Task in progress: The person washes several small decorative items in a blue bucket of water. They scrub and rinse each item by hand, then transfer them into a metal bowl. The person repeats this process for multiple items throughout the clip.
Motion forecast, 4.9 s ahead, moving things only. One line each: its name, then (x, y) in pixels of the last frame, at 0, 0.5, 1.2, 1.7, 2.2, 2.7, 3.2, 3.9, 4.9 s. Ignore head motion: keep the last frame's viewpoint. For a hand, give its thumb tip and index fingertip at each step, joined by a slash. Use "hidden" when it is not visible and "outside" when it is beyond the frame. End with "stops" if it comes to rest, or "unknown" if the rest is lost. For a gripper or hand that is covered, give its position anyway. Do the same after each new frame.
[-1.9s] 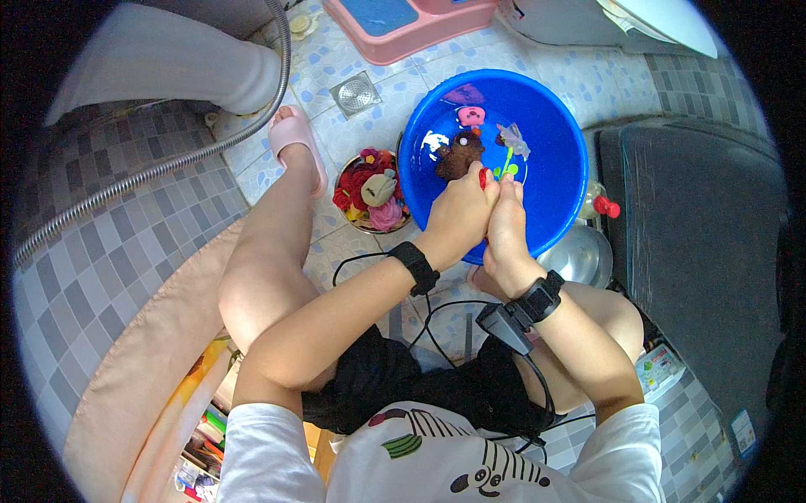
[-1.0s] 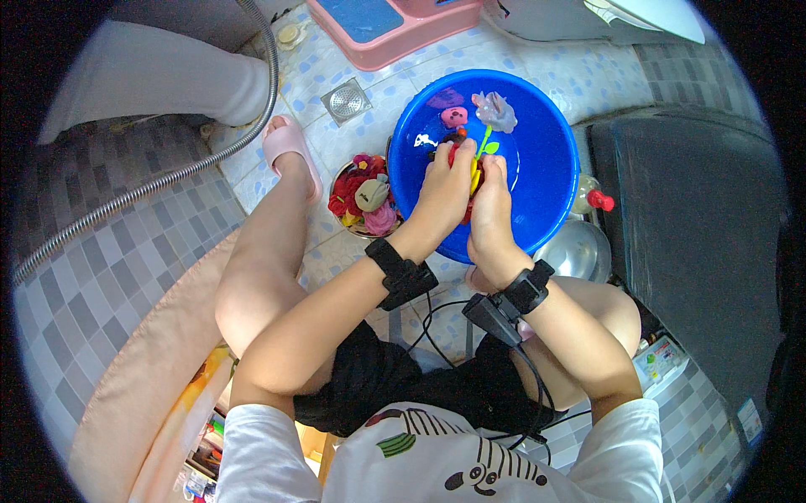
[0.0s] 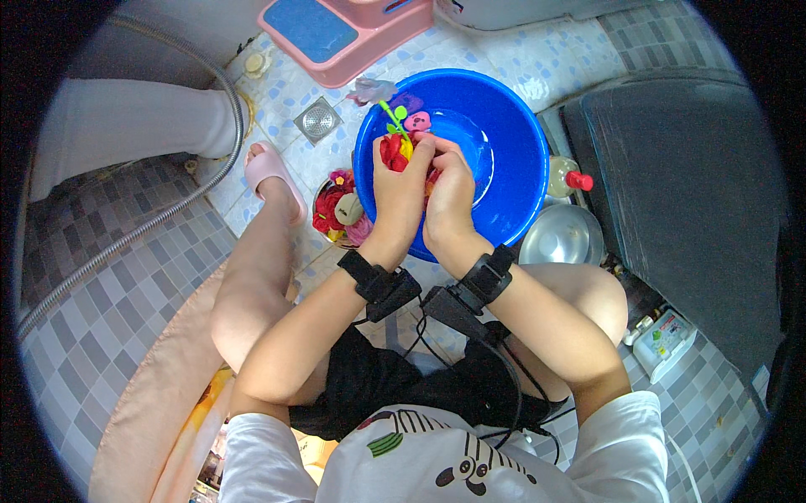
blue plastic bucket: (453, 163) (453, 163) (453, 163) (453, 163) (452, 164) (450, 160) (453, 149) (445, 131) (435, 132)
bunch of colorful artificial flowers: (397, 143) (404, 132) (405, 133) (403, 135) (346, 101) (427, 139) (388, 103) (380, 104) (460, 125)
left hand: (426, 140)/(419, 142) (436, 135)/(410, 127) (431, 139)/(425, 133) (436, 143)/(423, 138) (376, 115)/(360, 113) (434, 158)/(416, 138) (405, 122)/(384, 104) (396, 122)/(379, 117) (466, 145)/(458, 135)
right hand: (437, 156)/(420, 136) (451, 138)/(434, 120) (431, 120)/(438, 92) (435, 122)/(440, 107) (539, 174)/(558, 168) (521, 193)/(523, 196) (534, 163)/(532, 175) (513, 107)/(535, 118) (487, 110)/(506, 119)

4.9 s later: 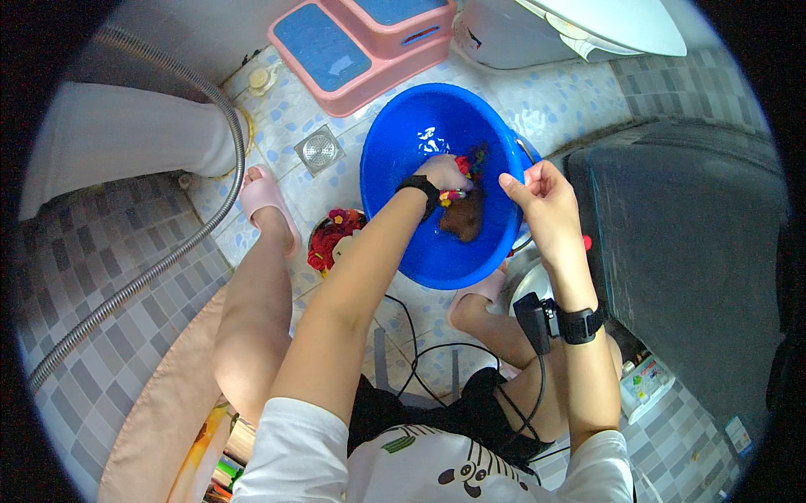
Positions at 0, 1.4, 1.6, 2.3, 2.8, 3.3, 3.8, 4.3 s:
blue plastic bucket: (443, 185) (435, 180) (438, 176) (427, 170) (428, 158) (426, 158) (421, 153) (420, 151)
left hand: (469, 192)/(461, 179) (473, 176)/(451, 158) (492, 181)/(471, 178) (499, 190)/(482, 174) (415, 143)/(406, 143) (453, 149)/(428, 138) (460, 155)/(445, 138) (464, 147)/(454, 138)
right hand: (503, 176)/(521, 187) (500, 178)/(513, 189) (502, 178)/(516, 189) (488, 171)/(501, 181) (479, 151)/(493, 158) (452, 152)/(469, 158) (437, 148)/(456, 154) (429, 147)/(447, 151)

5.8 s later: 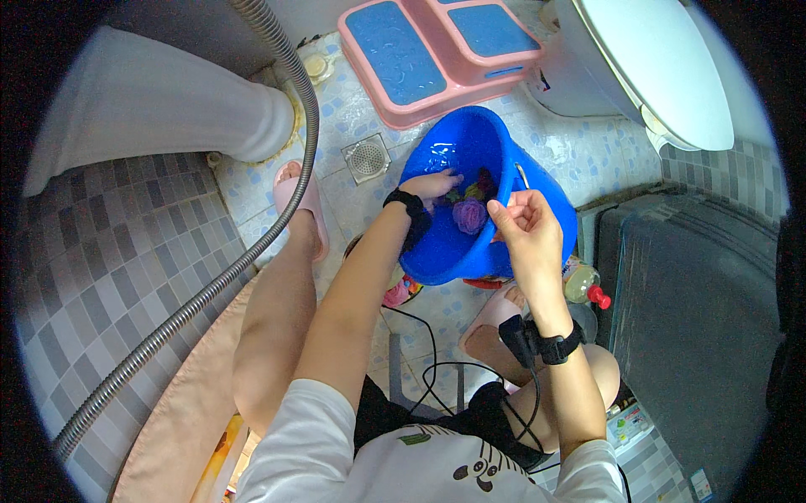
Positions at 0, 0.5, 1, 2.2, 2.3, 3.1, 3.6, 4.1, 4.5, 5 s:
blue plastic bucket: (484, 196) (479, 193) (474, 191) (471, 190) (473, 190) (495, 194) (490, 191) (511, 192) (512, 192) (517, 188)
left hand: (467, 178)/(454, 170) (489, 180)/(481, 171) (487, 182)/(481, 171) (501, 192)/(499, 181) (501, 194)/(500, 182) (446, 157)/(442, 153) (417, 204)/(413, 183) (430, 215)/(423, 190) stops
right hand: (492, 202)/(503, 204) (485, 199)/(497, 201) (476, 197)/(490, 195) (473, 198)/(485, 191) (476, 197)/(487, 190) (512, 182)/(526, 178) (527, 194)/(539, 193) (523, 198)/(533, 198) (514, 201)/(527, 199) (512, 202)/(526, 199)

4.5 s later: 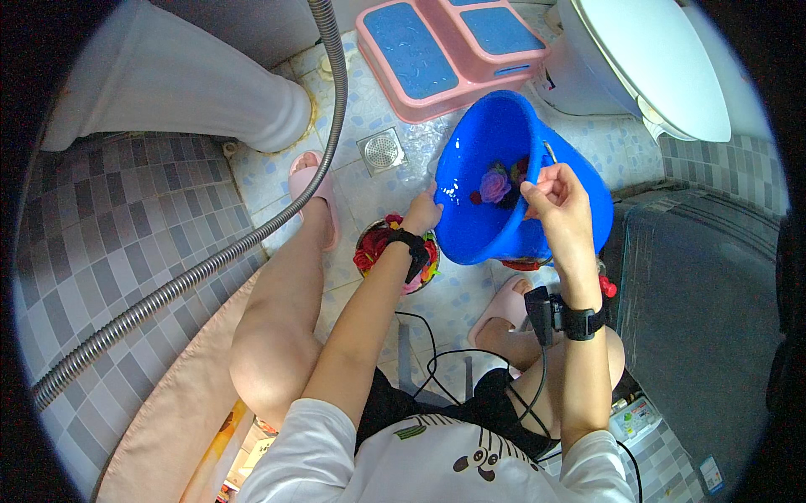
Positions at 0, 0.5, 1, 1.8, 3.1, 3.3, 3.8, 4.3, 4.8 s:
blue plastic bucket: (520, 181) (524, 177) (511, 166) (502, 171) (529, 174) (538, 171) (543, 173) (542, 173) (537, 171)
left hand: (441, 207)/(434, 183) (445, 204)/(435, 179) (434, 181)/(423, 162) (425, 148)/(418, 132) (425, 151)/(439, 142) (433, 149)/(447, 140) (439, 155)/(451, 145) (438, 155)/(454, 150) (436, 153)/(444, 145)
right hand: (523, 183)/(534, 181) (520, 183)/(533, 180) (529, 185)/(542, 182) (533, 190)/(548, 189) (524, 214)/(548, 205) (525, 212)/(545, 200) (523, 216)/(541, 203) (518, 218)/(533, 203) (521, 212)/(540, 201)

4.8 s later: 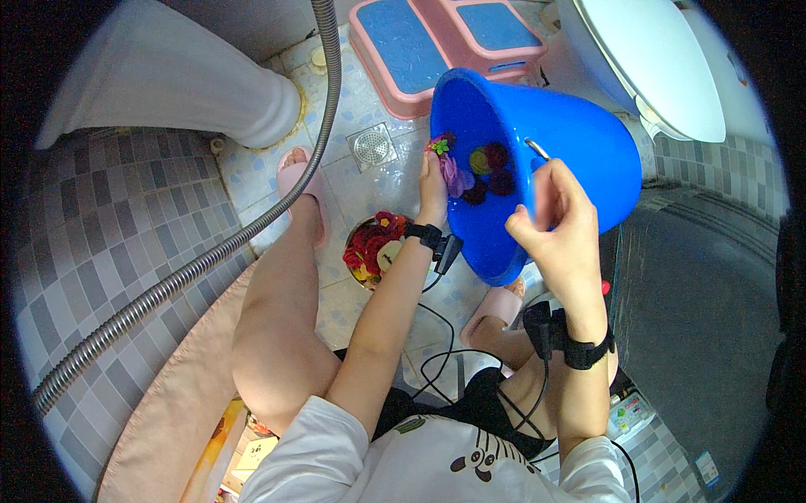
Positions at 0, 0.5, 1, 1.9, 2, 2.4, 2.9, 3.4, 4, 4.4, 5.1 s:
blue plastic bucket: (533, 169) (538, 160) (547, 170) (544, 179) (545, 181) (549, 182) (547, 181) (548, 180) (538, 180) (534, 182) (533, 187)
left hand: (429, 150)/(436, 141) (449, 154)/(429, 124) (445, 152)/(443, 135) (440, 164)/(447, 152) (442, 165)/(452, 152) (448, 170)/(464, 157) (443, 172)/(469, 163) (441, 179)/(479, 173) (432, 176)/(482, 179) (420, 186)/(468, 191) (420, 191)/(464, 194)
right hand: (521, 210)/(541, 199) (544, 206)/(568, 200) (530, 215)/(548, 200) (498, 241)/(511, 218) (495, 242)/(508, 221) (492, 246)/(506, 225) (485, 255)/(497, 232) (478, 258)/(485, 240) (461, 252)/(468, 233) (451, 252)/(460, 233) (451, 256)/(460, 237)

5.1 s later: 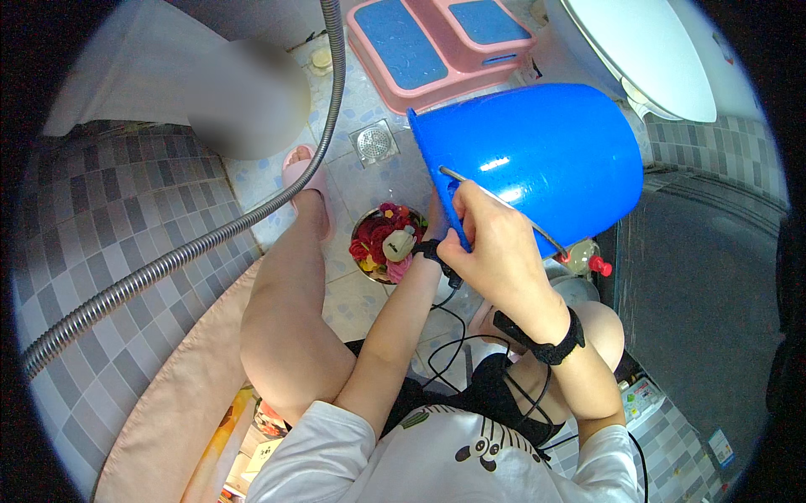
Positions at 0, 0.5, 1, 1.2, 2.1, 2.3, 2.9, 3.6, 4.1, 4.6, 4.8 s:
left hand: (423, 181)/(465, 182) (434, 179)/(474, 178) (435, 187)/(473, 183) (434, 182)/(471, 178) (435, 186)/(468, 179) (434, 189)/(465, 182) (437, 192)/(466, 184) (442, 188)/(468, 179) stops

